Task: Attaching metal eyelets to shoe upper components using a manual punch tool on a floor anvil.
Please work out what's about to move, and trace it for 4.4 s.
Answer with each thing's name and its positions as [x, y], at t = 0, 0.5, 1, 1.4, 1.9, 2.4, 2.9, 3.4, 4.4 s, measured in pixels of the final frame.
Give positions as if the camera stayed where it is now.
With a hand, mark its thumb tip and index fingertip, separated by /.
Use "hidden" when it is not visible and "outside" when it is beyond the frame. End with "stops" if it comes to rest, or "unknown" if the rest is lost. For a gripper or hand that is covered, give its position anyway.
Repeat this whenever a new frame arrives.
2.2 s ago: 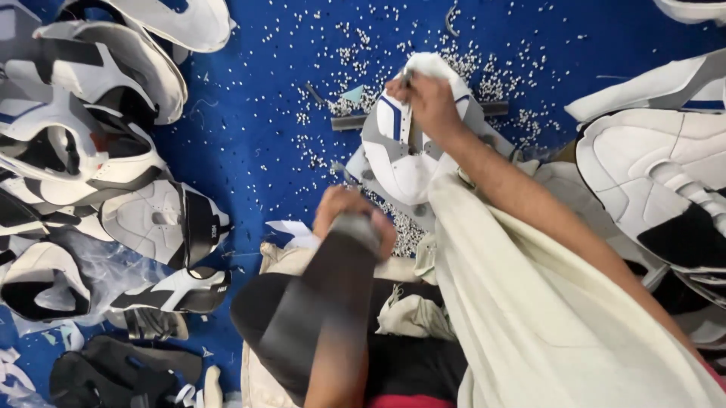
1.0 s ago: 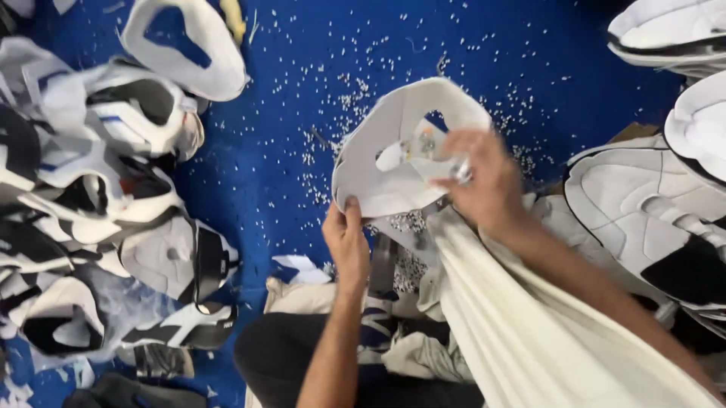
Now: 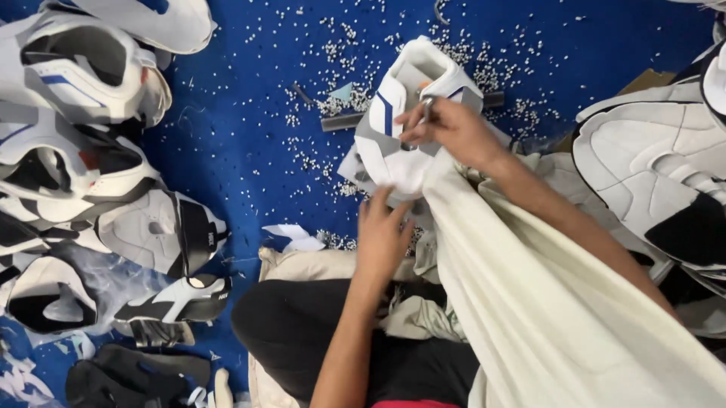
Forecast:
small steel hole punch: [427, 111] [417, 114] [420, 115] [420, 104] [418, 90] [416, 76] [423, 72] [435, 65] [392, 108]
flat metal bar with wrapped handle: [363, 267] [359, 261] [391, 195] [310, 348] [348, 219] [350, 226] [339, 215] [373, 203] [288, 304]
left hand: [409, 220]/[404, 195] [382, 289]/[339, 249] [403, 231]/[384, 220] [390, 288]/[345, 278] [401, 234]/[365, 226] [402, 226]/[372, 218] [395, 226]/[357, 212] [404, 234]/[380, 229] [371, 296]/[344, 291]
right hand: [416, 127]/[411, 124] [414, 126]/[403, 122] [412, 124]/[404, 122] [413, 115]/[408, 118] [413, 98]/[407, 99] [410, 80]/[402, 83] [418, 77]/[410, 78] [429, 65]/[424, 69] [388, 117]/[386, 120]

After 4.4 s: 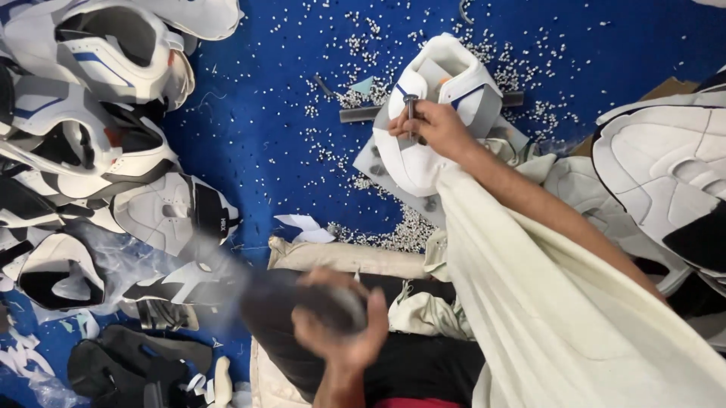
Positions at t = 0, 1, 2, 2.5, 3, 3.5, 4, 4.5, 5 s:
small steel hole punch: [410, 113] hidden [417, 109] [410, 100] [494, 108] [599, 117] [601, 180] [499, 29] [470, 130]
flat metal bar with wrapped handle: [301, 297] [387, 198] [387, 191] [386, 188] [404, 171] [375, 293] stops
black and white shoe upper: hidden hidden hidden hidden hidden [703, 168] [543, 195] [429, 34] [422, 127]
left hand: [381, 295]/[355, 288] [402, 229]/[381, 221] [402, 222]/[382, 215] [398, 219]/[382, 213] [400, 208]/[374, 196] [382, 181]/[352, 158] [407, 202]/[365, 164] [371, 75]/[385, 31] [397, 199]/[417, 175]
right hand: [406, 121]/[403, 125] [404, 139]/[394, 131] [409, 111]/[405, 111] [401, 107]/[399, 99] [406, 107]/[399, 90] [584, 118]/[572, 108] [582, 152]/[582, 144] [475, 40]/[459, 3] [472, 135]/[453, 130]

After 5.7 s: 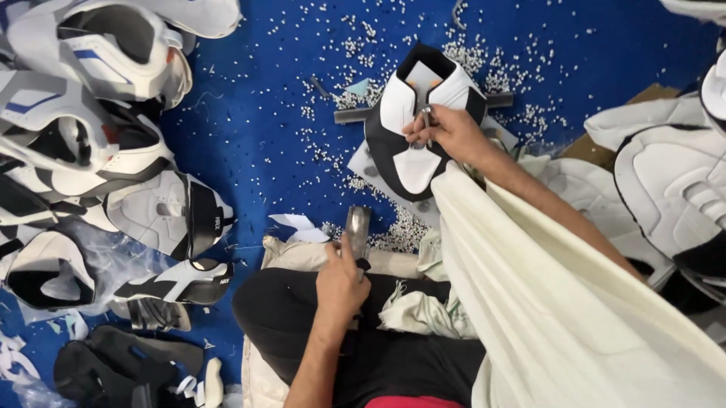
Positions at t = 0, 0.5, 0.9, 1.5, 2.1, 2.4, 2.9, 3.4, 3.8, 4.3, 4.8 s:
small steel hole punch: [427, 122] [426, 138] [446, 97] [441, 96] [437, 95] [434, 94] [433, 85] [446, 74] [437, 95] [404, 117] [402, 128]
flat metal bar with wrapped handle: [356, 249] [328, 228] [387, 193] [408, 183] [407, 181] [379, 242] [369, 231] [382, 183] [407, 161] [343, 222] [363, 204]
left hand: [359, 277]/[342, 235] [379, 287]/[315, 237] [407, 239]/[382, 236] [418, 227]/[394, 218] [413, 222]/[393, 215] [415, 234]/[381, 225] [411, 240]/[383, 238] [409, 233]/[379, 227] [411, 210]/[393, 198] [383, 263]/[356, 254] [391, 235]/[373, 229]
right hand: [422, 130]/[421, 131] [420, 146]/[407, 137] [429, 113]/[424, 119] [425, 143]/[412, 135] [432, 131]/[415, 119] [431, 101]/[426, 104] [430, 90]/[425, 91] [442, 73]/[436, 76] [433, 94]/[425, 87] [401, 128]/[398, 130] [402, 133]/[396, 129]

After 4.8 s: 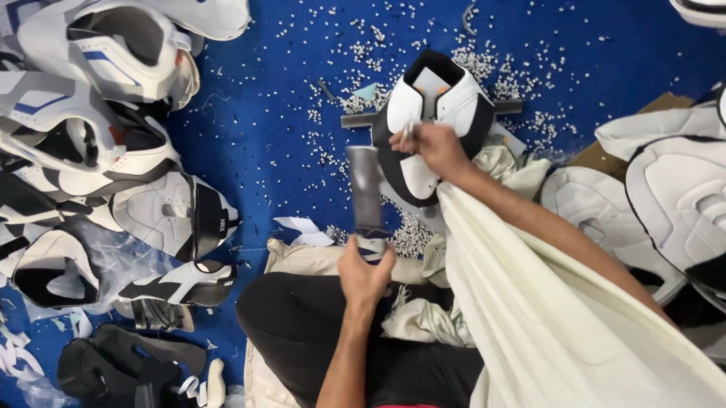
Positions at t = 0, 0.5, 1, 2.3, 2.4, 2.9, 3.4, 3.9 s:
small steel hole punch: [407, 134] [404, 120] [409, 104] [410, 111] [427, 78] [438, 86] [540, 103] hidden
flat metal bar with wrapped handle: [366, 213] [296, 363] [326, 245] [390, 181] [386, 192] [387, 201] [392, 257] [392, 257]
left hand: [395, 242]/[377, 236] [382, 318]/[337, 294] [389, 267]/[358, 253] [403, 215]/[382, 212] [404, 231]/[382, 228] [398, 236]/[376, 226] [393, 152]/[362, 135] [323, 204]/[315, 197]
right hand: [407, 139]/[400, 135] [404, 126]/[396, 126] [402, 109]/[397, 111] [405, 108]/[401, 106] [412, 79]/[407, 82] [423, 93]/[418, 86] [531, 109]/[524, 100] outside

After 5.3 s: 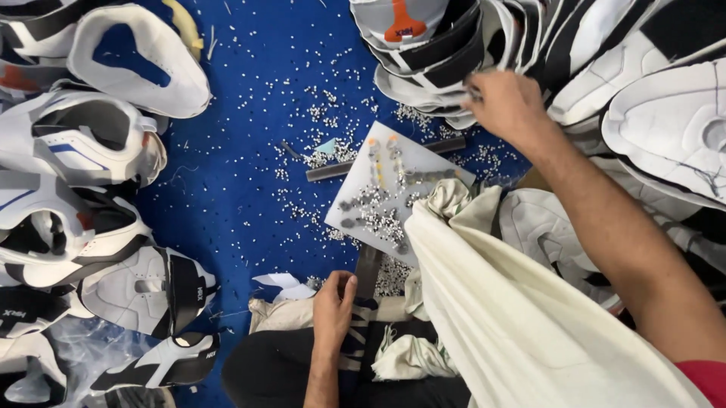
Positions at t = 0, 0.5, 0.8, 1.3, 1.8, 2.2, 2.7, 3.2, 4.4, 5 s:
small steel hole punch: [473, 92] [461, 106] [452, 116] [435, 136] [463, 154] [488, 170] [412, 189] hidden [396, 165] [395, 183]
flat metal bar with wrapped handle: [362, 304] [362, 304] [362, 304] [362, 304] [362, 304] [362, 304] [362, 304] [362, 304] [360, 291] [276, 345]
black and white shoe upper: hidden hidden hidden [410, 98] [354, 226] [352, 255] [361, 204] [382, 163] [382, 170] [382, 170]
white-lined shoe upper: hidden hidden hidden [345, 60] [407, 82] hidden hidden hidden hidden hidden
left hand: [354, 278]/[351, 278] [350, 273]/[349, 275] [354, 269]/[353, 269] [370, 255]/[348, 229] [350, 266]/[338, 251] [350, 268]/[339, 251] [322, 211]/[323, 194] [374, 225]/[385, 204] [373, 332]/[346, 295] [378, 305]/[334, 284]

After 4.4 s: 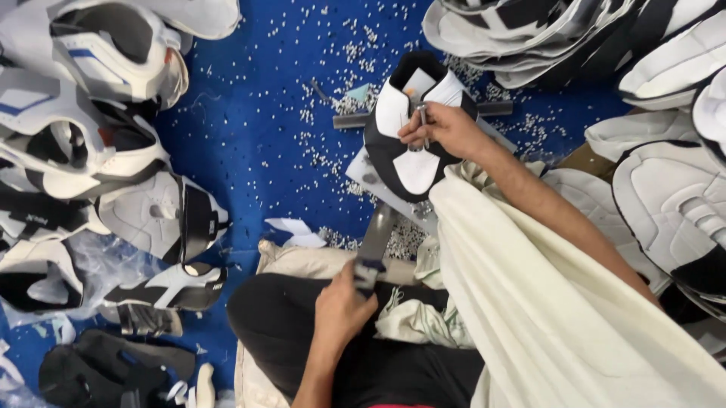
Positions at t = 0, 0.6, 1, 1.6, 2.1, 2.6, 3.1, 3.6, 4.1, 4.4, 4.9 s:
small steel hole punch: [423, 122] [419, 144] [437, 92] hidden hidden hidden [436, 83] [429, 82] [424, 98] [398, 120] [412, 98]
flat metal bar with wrapped handle: [370, 258] hidden [344, 210] [395, 190] [398, 186] [410, 176] [371, 319] hidden [363, 218] [289, 323] [347, 210]
left hand: [374, 297]/[350, 255] [389, 277]/[344, 250] [389, 246]/[367, 237] [406, 240]/[384, 227] [407, 238]/[383, 223] [410, 229]/[389, 218] [399, 241]/[375, 233] [402, 241]/[374, 235] [382, 248]/[357, 241] [374, 298]/[333, 282] [387, 245]/[365, 241]
right hand: [419, 125]/[416, 125] [415, 150]/[403, 139] [430, 95]/[426, 101] [423, 135]/[411, 124] [423, 136]/[410, 128] [430, 121]/[416, 115] [429, 97]/[422, 99] [424, 80]/[420, 85] [422, 88]/[416, 90] [393, 129]/[385, 128] [403, 108]/[396, 108]

